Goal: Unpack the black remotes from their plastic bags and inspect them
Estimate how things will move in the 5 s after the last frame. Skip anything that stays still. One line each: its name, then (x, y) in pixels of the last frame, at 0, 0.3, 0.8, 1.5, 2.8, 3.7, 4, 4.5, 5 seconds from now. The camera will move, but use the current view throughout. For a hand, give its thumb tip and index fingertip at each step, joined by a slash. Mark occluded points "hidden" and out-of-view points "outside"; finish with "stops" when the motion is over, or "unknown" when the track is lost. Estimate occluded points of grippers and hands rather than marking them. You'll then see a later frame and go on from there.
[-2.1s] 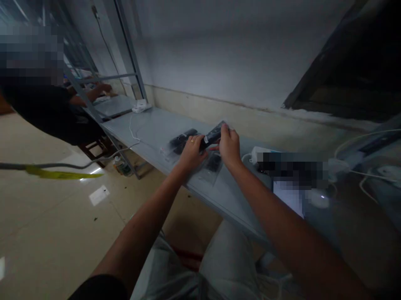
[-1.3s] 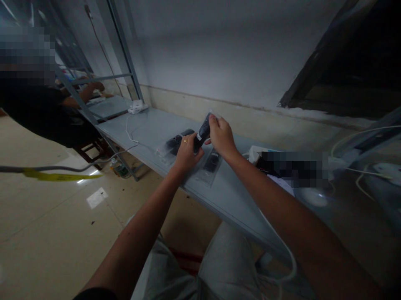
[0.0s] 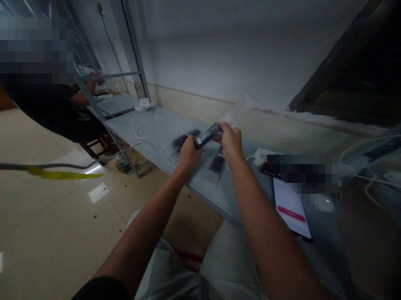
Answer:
black remote control: (206, 137) (194, 131) (208, 137) (215, 142) (215, 141) (215, 141) (215, 140) (215, 141) (219, 141)
clear plastic bag: (234, 116) (257, 119) (229, 136) (233, 139) (238, 140) (241, 140) (239, 141) (239, 141) (242, 143)
left hand: (200, 147)/(198, 140) (197, 140)/(189, 135) (208, 146)/(199, 140) (210, 148)/(202, 139) (199, 140)/(195, 138) (205, 139)/(202, 142) (204, 136)/(203, 141) (203, 137)/(200, 137) (205, 139)/(200, 134)
right hand: (222, 120)/(219, 125) (246, 122)/(239, 121) (232, 130)/(224, 133) (216, 137)/(216, 136) (222, 137)/(220, 135) (223, 138)/(221, 135) (223, 137)/(220, 134) (223, 137)/(221, 135) (227, 137)/(224, 135)

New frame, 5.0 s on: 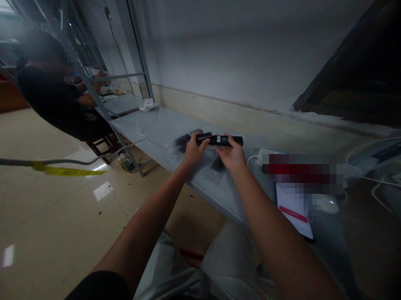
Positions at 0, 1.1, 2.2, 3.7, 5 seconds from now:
black remote control: (221, 140) (221, 141) (221, 140) (223, 140) (185, 140)
clear plastic bag: (244, 142) (245, 143) (245, 141) (248, 141) (232, 141)
black battery cover: (204, 136) (194, 129) (203, 139) (208, 140) (172, 141)
left hand: (207, 138)/(202, 134) (193, 131)/(196, 135) (199, 134)/(203, 137) (204, 138)/(200, 144) (165, 136)/(167, 141)

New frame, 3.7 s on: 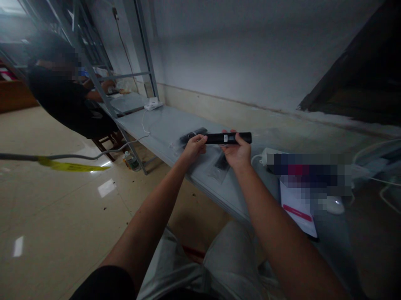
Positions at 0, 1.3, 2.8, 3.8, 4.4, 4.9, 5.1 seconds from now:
black remote control: (228, 138) (190, 138) (207, 137) (226, 137) (226, 139) (222, 145) (221, 152)
clear plastic bag: (253, 140) (236, 139) (227, 138) (222, 139) (223, 142) (221, 146) (219, 154)
black battery cover: (212, 138) (178, 138) (194, 138) hidden hidden hidden hidden
left hand: (209, 136)/(205, 142) (170, 134)/(172, 139) (185, 133)/(182, 139) (202, 144)/(202, 148) (209, 155)/(211, 149) unknown
right hand: (236, 134)/(234, 132) (239, 134)/(231, 131) (217, 137)/(220, 131) (204, 141)/(204, 142) (225, 137)/(224, 136) (227, 137)/(227, 139) (231, 141)/(232, 137)

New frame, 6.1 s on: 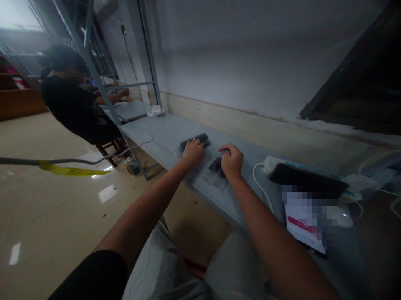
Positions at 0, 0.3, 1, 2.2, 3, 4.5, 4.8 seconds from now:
black remote control: (199, 146) (199, 145) (206, 141) (226, 147) (216, 146) (205, 142) (192, 136)
clear plastic bag: (196, 148) (196, 146) (204, 142) (226, 147) (227, 137) (253, 128) (248, 138)
left hand: (204, 151)/(204, 148) (202, 149)/(202, 144) (207, 147)/(205, 142) (220, 157)/(219, 146) (207, 158)/(202, 152) (196, 154)/(194, 149) (194, 149)/(190, 147)
right hand: (227, 154)/(219, 151) (227, 154)/(219, 151) (227, 156)/(220, 154) (236, 136)/(230, 137) (245, 121)/(236, 119) (243, 128)/(241, 125) (243, 137)/(244, 135)

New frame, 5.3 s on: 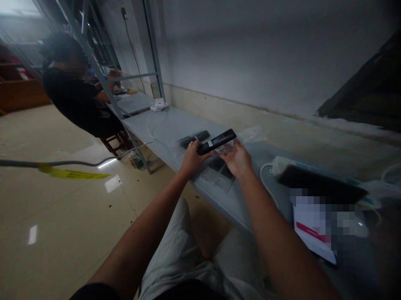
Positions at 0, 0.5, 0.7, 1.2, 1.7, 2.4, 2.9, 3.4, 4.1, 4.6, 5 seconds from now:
clear plastic bag: (241, 139) (241, 146) (242, 147) (240, 148) (242, 149) (243, 150) (243, 150) (244, 149) (244, 147) stops
black battery cover: (204, 148) (204, 149) (204, 148) (201, 148) (202, 147) (187, 138) (193, 142) (199, 147) (204, 148) stops
left hand: (213, 155)/(204, 147) (212, 154)/(203, 145) (208, 148)/(200, 145) (204, 147)/(200, 147) (209, 152)/(203, 144) (183, 134)/(194, 143) unknown

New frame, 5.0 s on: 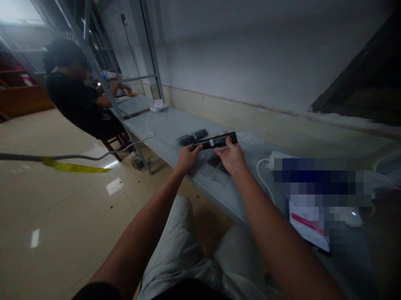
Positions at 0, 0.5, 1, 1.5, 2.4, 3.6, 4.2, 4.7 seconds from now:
black remote control: (215, 142) (216, 142) (215, 142) (196, 142) (192, 142) (203, 142) (220, 140) (225, 138)
clear plastic bag: (241, 140) (241, 141) (241, 142) (240, 140) (241, 141) (226, 141) (226, 139) (222, 140)
black battery cover: (201, 145) (201, 144) (202, 144) (184, 143) (181, 144) (190, 143) hidden hidden
right hand: (227, 136)/(226, 132) (230, 137)/(228, 134) (228, 137)/(226, 133) (246, 134)/(239, 132) (246, 137)/(243, 135) (221, 141)/(225, 134) (216, 140)/(219, 136) (210, 140)/(213, 140)

